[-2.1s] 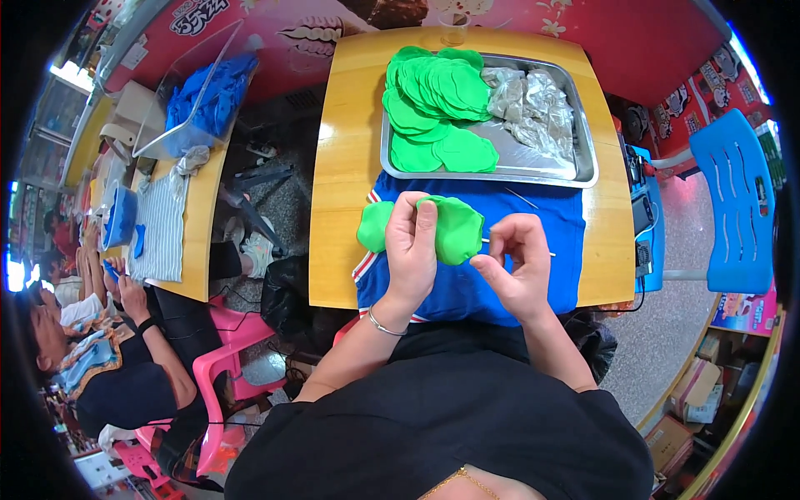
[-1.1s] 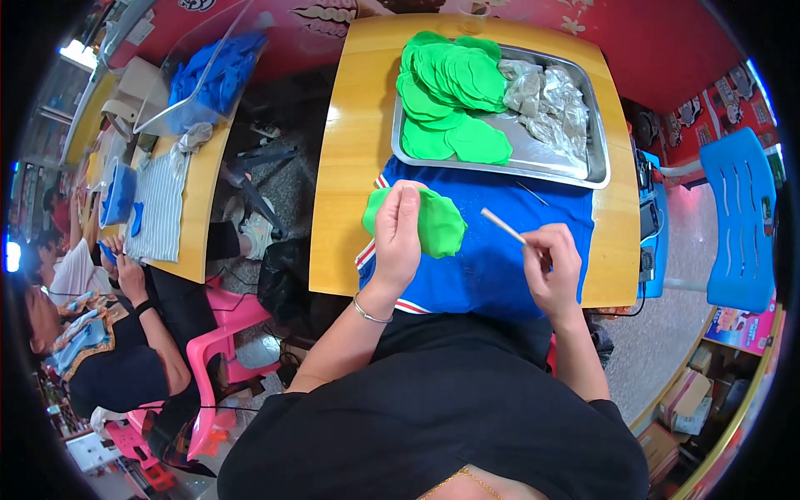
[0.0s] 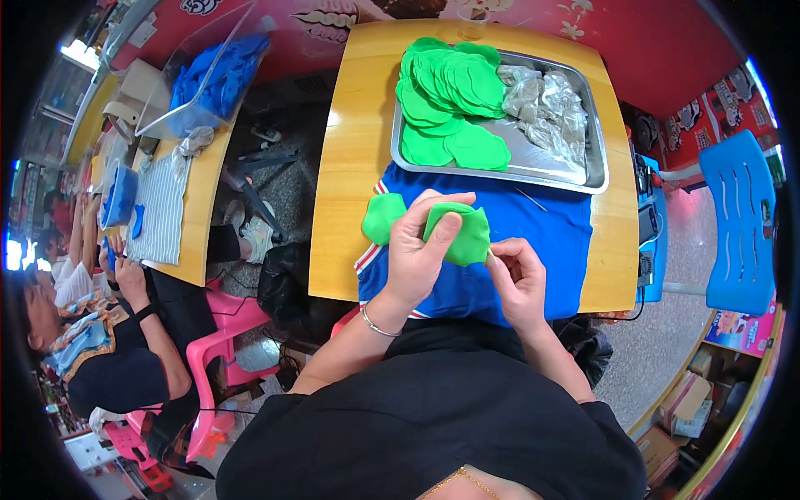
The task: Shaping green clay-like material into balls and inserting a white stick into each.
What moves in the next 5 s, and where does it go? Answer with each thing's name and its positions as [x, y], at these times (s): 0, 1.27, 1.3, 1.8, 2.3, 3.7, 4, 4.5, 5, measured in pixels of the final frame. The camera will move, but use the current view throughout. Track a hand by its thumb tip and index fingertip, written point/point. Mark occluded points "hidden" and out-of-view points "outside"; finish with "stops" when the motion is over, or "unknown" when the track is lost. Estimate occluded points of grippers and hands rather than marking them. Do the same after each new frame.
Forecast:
green fabric pouch: [460, 234] [468, 235] [470, 234] [472, 246] [488, 237] [483, 229] [486, 232] [480, 227] [465, 240]
left hand: [450, 207]/[472, 198] [455, 212]/[456, 215] [452, 212]/[453, 215] [445, 208]/[473, 190] [461, 229]/[465, 223] [464, 227]/[469, 221] [470, 230]/[474, 216] [466, 229]/[468, 217] [466, 226]/[466, 208]
right hand: [491, 256]/[492, 250] [490, 254]/[493, 247] [491, 253]/[495, 246] [496, 248]/[499, 246] [494, 252]/[502, 252] [506, 252]/[510, 249] [506, 250]/[510, 246] [500, 249]/[504, 246] [495, 248]/[498, 246]

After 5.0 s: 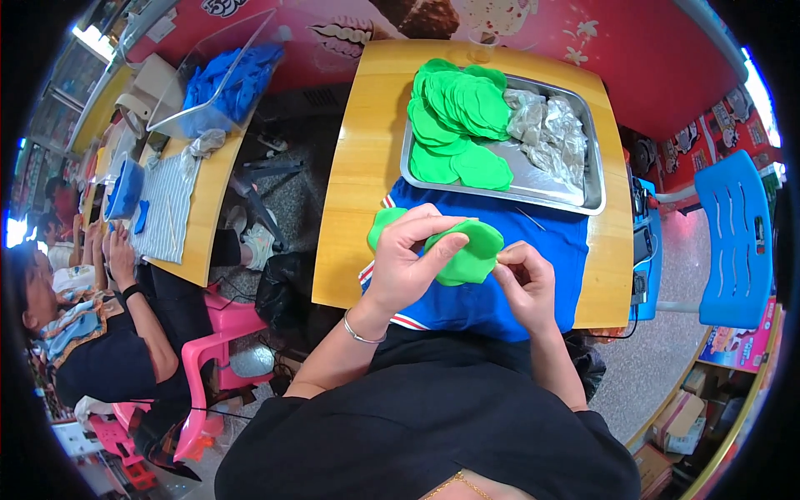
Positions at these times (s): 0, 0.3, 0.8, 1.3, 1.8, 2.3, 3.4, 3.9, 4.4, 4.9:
green fabric pouch: [469, 252] [467, 250] [461, 253] [456, 245] [453, 242] [457, 242] [463, 241] [491, 227] [486, 227] [482, 224]
green fabric pouch: [384, 227] [384, 227] [384, 227] [384, 227] [384, 227] [384, 227] [384, 227] [394, 230] [393, 227] [420, 251]
thin silvery-white stick: hidden hidden hidden [486, 259] [487, 255] [491, 261] [502, 266] stops
left hand: [471, 239]/[471, 223] [469, 242]/[471, 227] [457, 222]/[468, 212] [460, 224]/[465, 220] [459, 225]/[462, 202] [444, 204]/[450, 217] [439, 225]/[443, 232] [399, 232]/[381, 208] [390, 215]/[397, 216] [422, 239]/[431, 240]
right hand: [496, 262]/[499, 260] [492, 264]/[493, 260] [491, 263]/[492, 258] [487, 263]/[488, 258] [488, 262]/[491, 258] [491, 268]/[493, 262] [484, 234]/[475, 243] [515, 225]/[501, 228] [505, 226]/[499, 233] [499, 221]/[491, 221]

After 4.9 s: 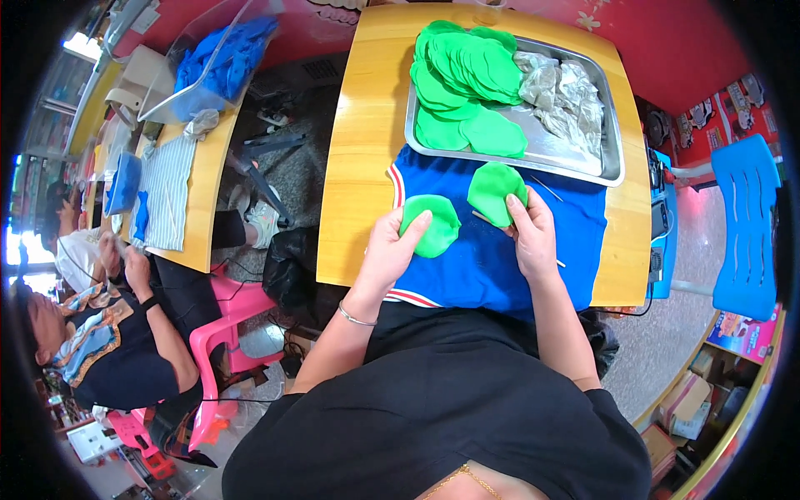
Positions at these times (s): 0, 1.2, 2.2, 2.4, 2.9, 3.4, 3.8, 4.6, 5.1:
green fabric pouch: [496, 194] [458, 208] [419, 182] [385, 164] stops
green fabric pouch: [430, 225] [442, 236] [345, 159] [331, 145] [329, 149] [335, 149] stops
left hand: [432, 211]/[441, 212] [446, 214]/[454, 205] [342, 164]/[339, 153] [325, 146]/[326, 136] [319, 152]/[318, 153] stops
right hand: [515, 191]/[505, 191] [464, 231]/[476, 198] [432, 187]/[430, 172] [399, 169]/[403, 157] stops

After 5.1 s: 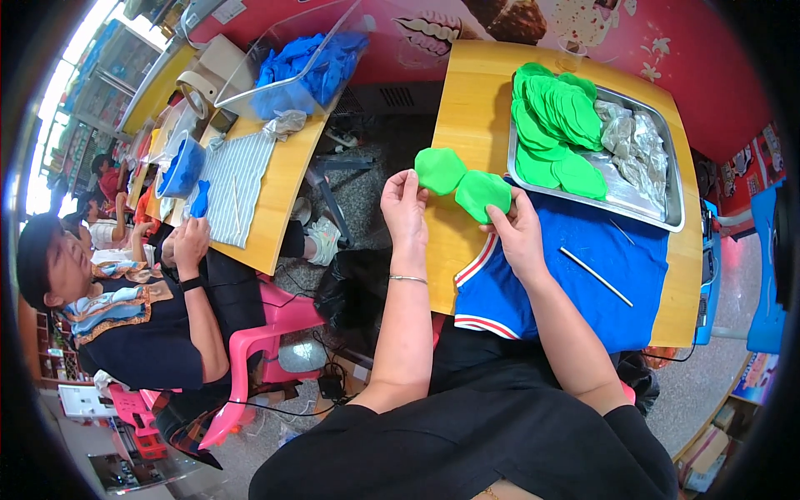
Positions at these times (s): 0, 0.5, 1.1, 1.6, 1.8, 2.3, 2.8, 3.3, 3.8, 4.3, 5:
green fabric pouch: [482, 196] [487, 197] [490, 191] [486, 197] [485, 198] [476, 203] [514, 187] [593, 246] [573, 249] [569, 253] [576, 306]
green fabric pouch: [440, 170] [440, 171] [441, 172] [438, 171] [439, 170] [437, 171] [457, 187] [454, 207] stops
small clear bag of brownish filling: [615, 121] [615, 121] [615, 121] [615, 121] [615, 121] [615, 121] [615, 121] [615, 121] [616, 125] [646, 139] [620, 265]
right hand: [495, 202]/[497, 187] [495, 203]/[492, 193] [503, 196]/[493, 190] [498, 197]/[491, 195] [497, 197]/[490, 197] [488, 206]/[490, 209] [530, 192]/[524, 189] [604, 253]/[619, 238] [612, 141]/[618, 123] [672, 137]/[658, 129] [630, 263]/[626, 200]

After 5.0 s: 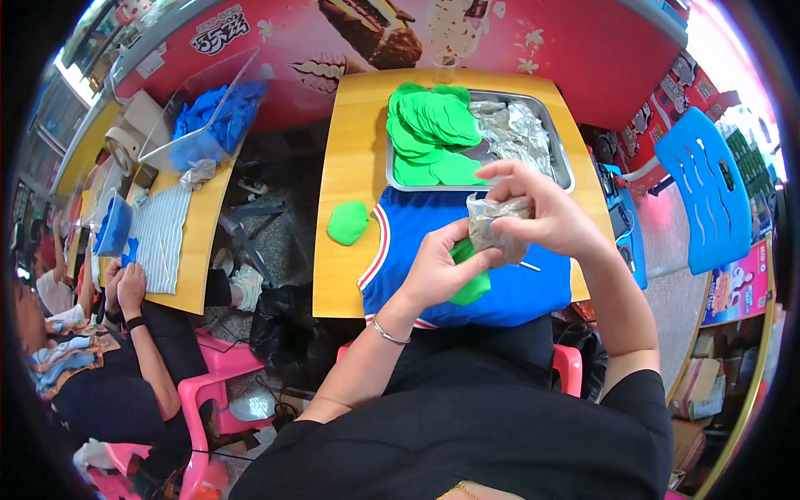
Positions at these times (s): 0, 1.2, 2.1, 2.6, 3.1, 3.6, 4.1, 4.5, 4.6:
green fabric pouch: [469, 275] [477, 263] [485, 277] [459, 267] [457, 270] [442, 252] [454, 242] [463, 245] [463, 245]
left hand: [501, 251]/[501, 223] [497, 234]/[495, 235] [505, 245]/[509, 238] [481, 242]/[480, 232] [480, 250]/[475, 247] [446, 223]/[444, 232] [459, 228]/[459, 231] [463, 220]/[466, 229] [464, 219]/[466, 229]
right hand: [505, 220]/[488, 170] [515, 233]/[506, 219] [517, 215]/[522, 198] [497, 242]/[491, 241] [493, 237]/[488, 230] [496, 228]/[492, 225] [485, 235]/[485, 228] [488, 238]/[481, 234] [488, 236]/[481, 235]

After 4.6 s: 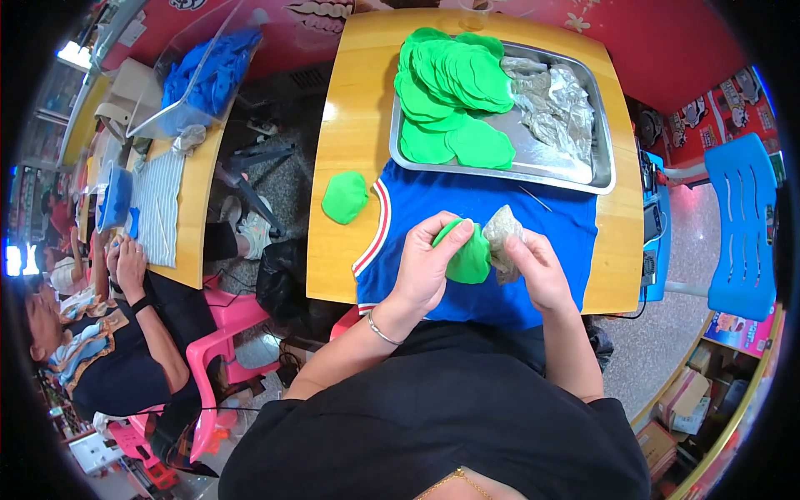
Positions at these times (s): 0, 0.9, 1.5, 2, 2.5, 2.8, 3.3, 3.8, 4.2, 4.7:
green fabric pouch: [466, 252] [462, 255] [458, 255] [458, 250] [456, 235] [463, 235] [459, 245] [446, 244] [458, 241] [491, 249]
small clear bag of brownish filling: [504, 237] [500, 250] [501, 257] [498, 253] [502, 251] [505, 249] [495, 252] [486, 255] [504, 239] [516, 228]
left hand: [471, 221]/[472, 232] [475, 233]/[477, 239] [475, 231]/[477, 235] [482, 243]/[483, 238] [480, 246]/[463, 213] [483, 247]/[474, 226] [487, 260]/[479, 240] [463, 231]/[461, 228] [477, 238]/[477, 231] [479, 234]/[497, 228]
right hand: [497, 244]/[490, 239] [493, 244]/[490, 239] [489, 250]/[488, 249] [482, 249]/[489, 244] [495, 252]/[494, 235] [493, 247]/[499, 223] [489, 243]/[491, 223] [482, 252]/[485, 236] [488, 235]/[502, 215] [511, 240]/[505, 203]

